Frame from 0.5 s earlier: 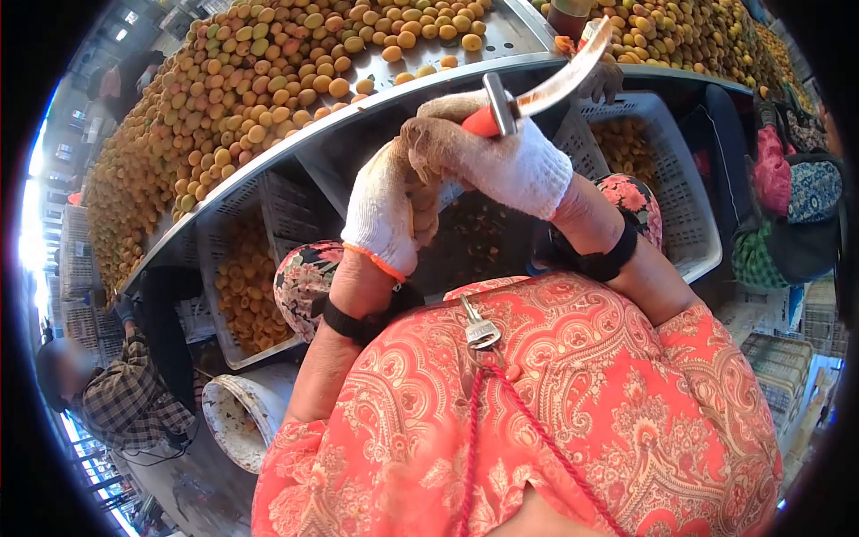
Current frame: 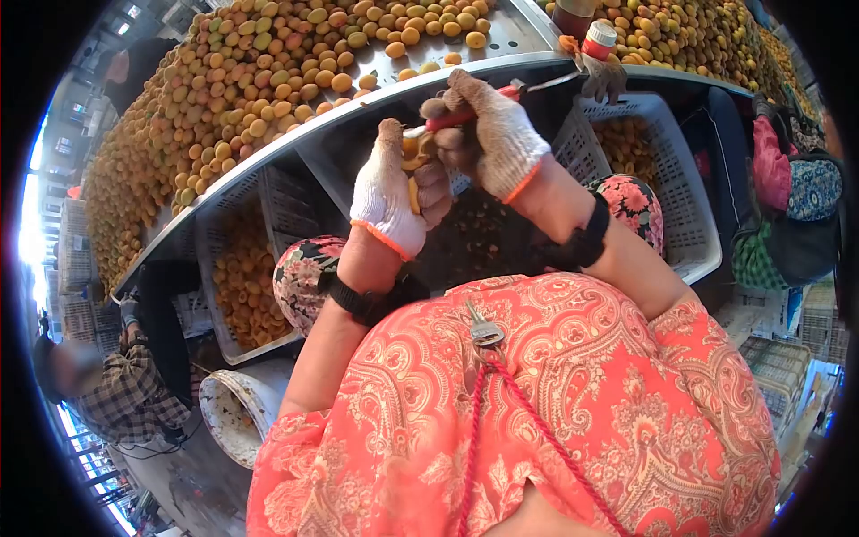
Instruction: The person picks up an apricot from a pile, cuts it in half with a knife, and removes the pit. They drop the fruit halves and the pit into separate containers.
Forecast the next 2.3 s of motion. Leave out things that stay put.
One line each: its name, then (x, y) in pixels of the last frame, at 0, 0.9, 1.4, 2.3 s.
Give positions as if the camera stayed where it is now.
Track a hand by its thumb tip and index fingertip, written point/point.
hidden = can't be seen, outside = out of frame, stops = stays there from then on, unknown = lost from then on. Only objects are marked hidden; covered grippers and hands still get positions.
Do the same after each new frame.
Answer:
red-handled knife: (499, 98) (507, 117) (493, 110) (457, 92)
cut apricot: (413, 150) (305, 161) hidden hidden
left hand: (390, 120)/(428, 146) (302, 118)/(300, 117) (283, 95)/(280, 82) (387, 89)/(390, 54)
right hand: (458, 73)/(451, 101) (468, 118)/(465, 127) (459, 118)/(460, 130) (459, 113)/(460, 119)

